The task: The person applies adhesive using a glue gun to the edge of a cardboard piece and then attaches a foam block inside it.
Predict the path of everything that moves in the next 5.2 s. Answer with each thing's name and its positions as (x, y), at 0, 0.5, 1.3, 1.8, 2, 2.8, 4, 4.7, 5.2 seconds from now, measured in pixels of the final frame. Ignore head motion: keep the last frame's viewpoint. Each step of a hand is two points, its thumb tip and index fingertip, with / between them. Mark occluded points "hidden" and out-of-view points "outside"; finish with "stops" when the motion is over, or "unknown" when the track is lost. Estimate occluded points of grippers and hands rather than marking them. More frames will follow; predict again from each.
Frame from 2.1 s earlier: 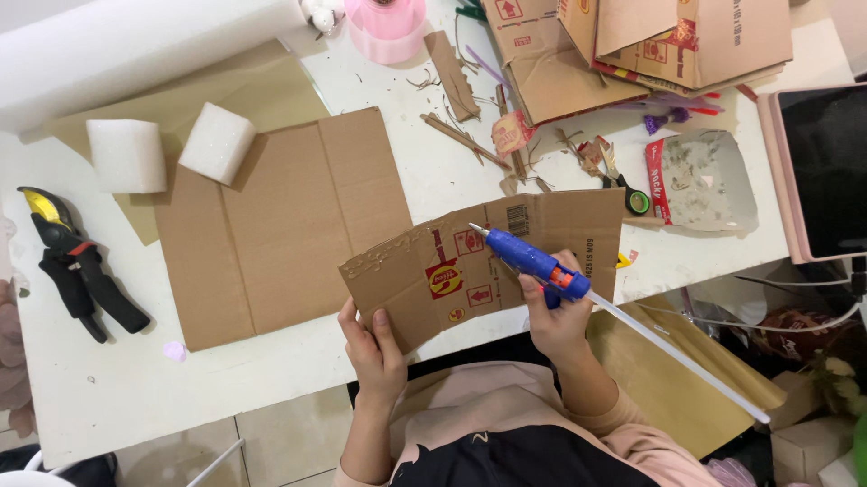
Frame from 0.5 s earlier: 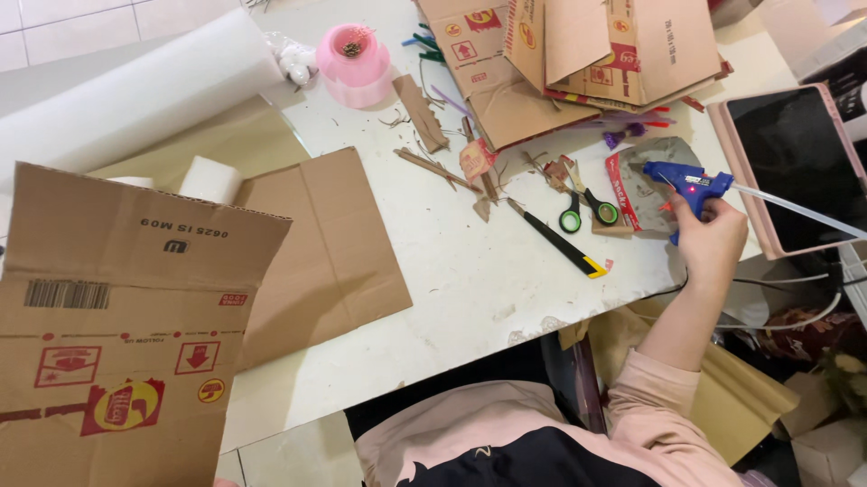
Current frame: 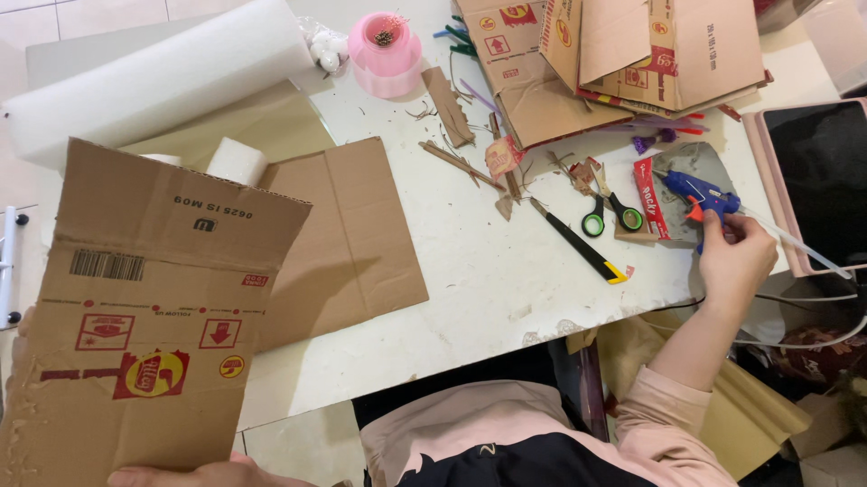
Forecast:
printed cardboard piece: hidden hidden (163, 323) (166, 319) (166, 319) (222, 292) (21, 399) (160, 201) (400, 198)
white foam block: (236, 164) (236, 164) (236, 164) (236, 164) (236, 164) (236, 164) (236, 164) (445, 396) (479, 270)
right hand: (711, 221)/(722, 227) (754, 230)/(757, 227) (690, 218)/(696, 230) (671, 228)/(659, 220) (651, 231)/(643, 224) (600, 242)/(601, 236) (311, 204)/(280, 181) (468, 424)/(425, 382) (504, 276)/(485, 241)

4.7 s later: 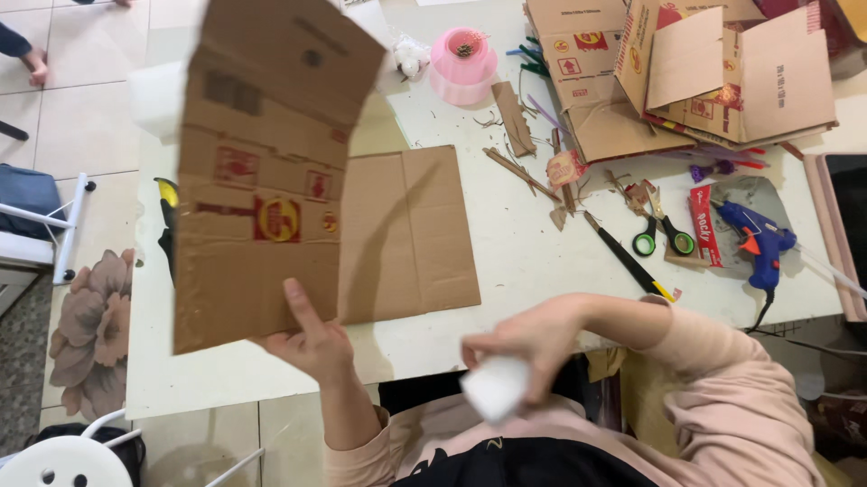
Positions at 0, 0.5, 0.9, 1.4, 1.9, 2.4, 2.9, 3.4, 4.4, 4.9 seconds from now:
printed cardboard piece: (268, 176) (470, 197) (473, 209) (478, 220) stops
white foam block: (496, 387) (533, 274) (502, 283) (503, 295) (501, 291) (473, 306) (471, 309) stops
left hand: (291, 297)/(234, 305) (436, 301)/(424, 292) (436, 311)/(420, 298) (440, 320)/(424, 282) (438, 309)/(420, 269) (446, 310)/(440, 271) (447, 317)/(439, 273) stops
right hand: (522, 413)/(477, 372) (562, 281)/(544, 246) (531, 288)/(516, 254) (526, 301)/(530, 257) (506, 347)/(518, 272) (476, 364)/(512, 273) (471, 364)/(508, 274) (471, 365)/(505, 276) (467, 362)/(494, 274) (467, 362)/(492, 277)

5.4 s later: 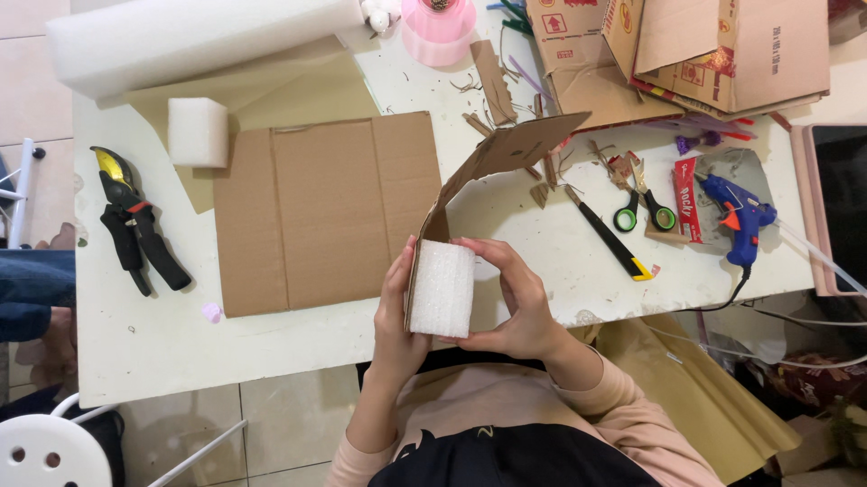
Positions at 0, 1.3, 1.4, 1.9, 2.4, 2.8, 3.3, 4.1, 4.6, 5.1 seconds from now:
printed cardboard piece: (448, 192) (449, 191) (448, 193) (453, 184) (455, 189) (461, 190) (467, 201) (474, 194) stops
white foam block: (442, 288) (450, 293) (454, 293) (473, 295) (474, 300) (483, 301) stops
left hand: (432, 311)/(410, 252) (398, 296)/(422, 217) (402, 303)/(421, 219) (431, 317)/(420, 228) (435, 320)/(420, 232) (437, 304)/(447, 227) (430, 276)/(443, 201) (418, 292)/(442, 201) (418, 301)/(441, 208) (411, 300)/(439, 206)
right hand: (442, 345)/(468, 251) (452, 349)/(473, 253) (459, 349)/(474, 253) (485, 351)/(480, 251) (484, 355)/(478, 256) (503, 374)/(499, 239) (560, 319)/(525, 219) unknown

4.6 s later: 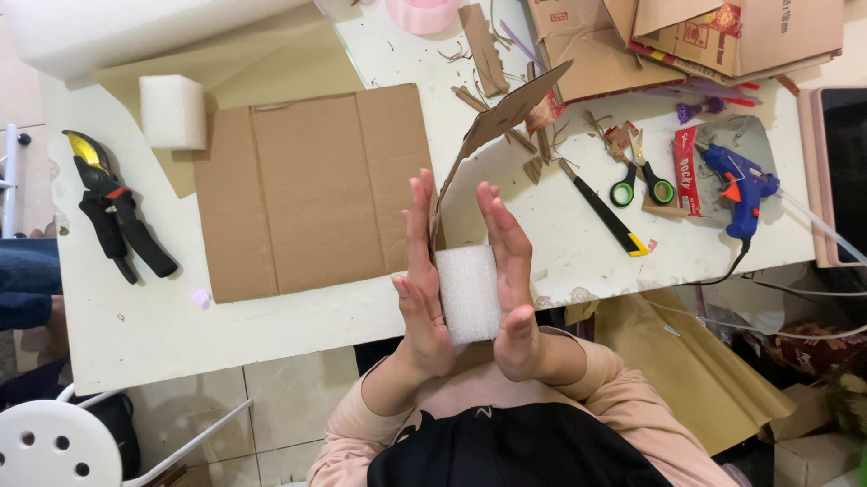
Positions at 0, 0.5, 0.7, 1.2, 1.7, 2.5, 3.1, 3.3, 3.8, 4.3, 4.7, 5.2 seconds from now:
printed cardboard piece: (452, 174) (451, 174) (451, 173) (451, 173) (461, 177) (458, 176) (468, 168) (470, 159) (474, 166) (479, 206) (468, 215) (457, 250)
white foam block: (469, 294) (468, 290) (467, 290) (469, 292) (469, 291) (471, 288) (465, 276) (442, 273) (404, 272) (386, 280) (377, 276) (378, 269)
left hand: (394, 288)/(420, 188) (387, 288)/(418, 186) (384, 287)/(417, 185) (390, 289)/(416, 189) (393, 291)/(404, 189) (396, 306)/(396, 203) (502, 387)/(390, 231) (492, 354)/(377, 226) (456, 309)/(373, 247) (429, 303)/(371, 254) (418, 301)/(363, 252) (420, 285)/(360, 247)

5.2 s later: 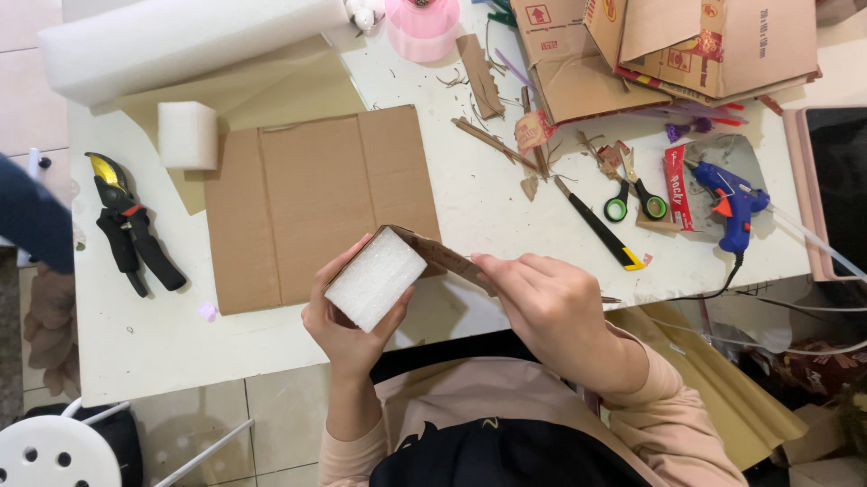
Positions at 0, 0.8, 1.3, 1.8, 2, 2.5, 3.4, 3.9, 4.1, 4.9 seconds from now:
printed cardboard piece: (450, 260) (454, 277) (451, 282) (451, 280) (450, 281) (447, 286) (454, 300) (453, 300) (454, 301) (449, 320)
right hand: (487, 280)/(477, 274) (487, 306)/(475, 299) (484, 306)/(474, 295) (485, 309)/(471, 299) (486, 311)/(472, 306) (494, 313)/(470, 307) (489, 327)/(409, 235) (489, 325)/(410, 253) (492, 329)/(419, 263) (418, 307)/(377, 234)

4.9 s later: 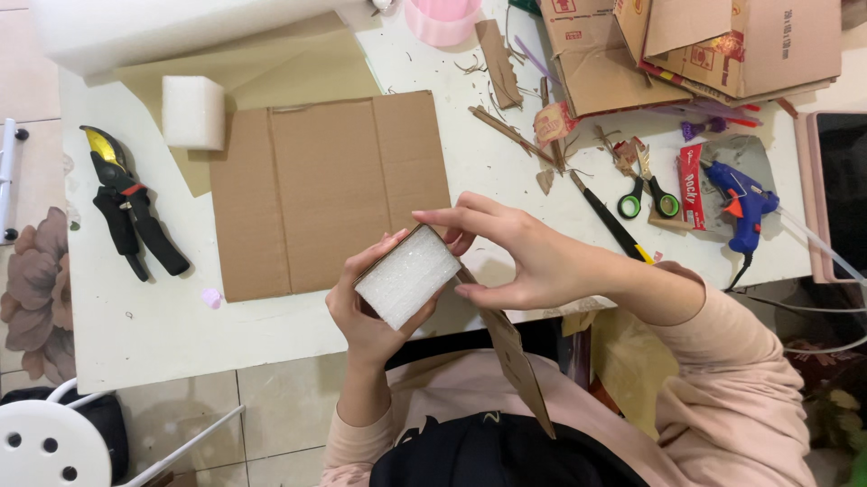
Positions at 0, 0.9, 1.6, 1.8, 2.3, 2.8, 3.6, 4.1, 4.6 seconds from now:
printed cardboard piece: (488, 311) (487, 318) (485, 306) (487, 311) (488, 309) (489, 323) (495, 317) (440, 289) (515, 211)
white foam block: (408, 277) (408, 275) (406, 274) (404, 276) (409, 276) (406, 280) (402, 274) (401, 267) (442, 299)
left hand: (445, 297)/(394, 255) (445, 295)/(393, 254) (443, 293)/(392, 253) (443, 292)/(392, 252) (446, 296)/(395, 255) (444, 302)/(396, 256) (444, 291)/(386, 251) (425, 274)/(364, 259) (466, 340)/(384, 262)
right hand: (458, 298)/(419, 220) (455, 292)/(428, 238) (463, 324)/(445, 251) (468, 341)/(453, 267) (451, 314)/(445, 236) (450, 297)/(430, 237) (449, 286)/(418, 228) (409, 339)/(397, 211) (473, 341)/(397, 258)

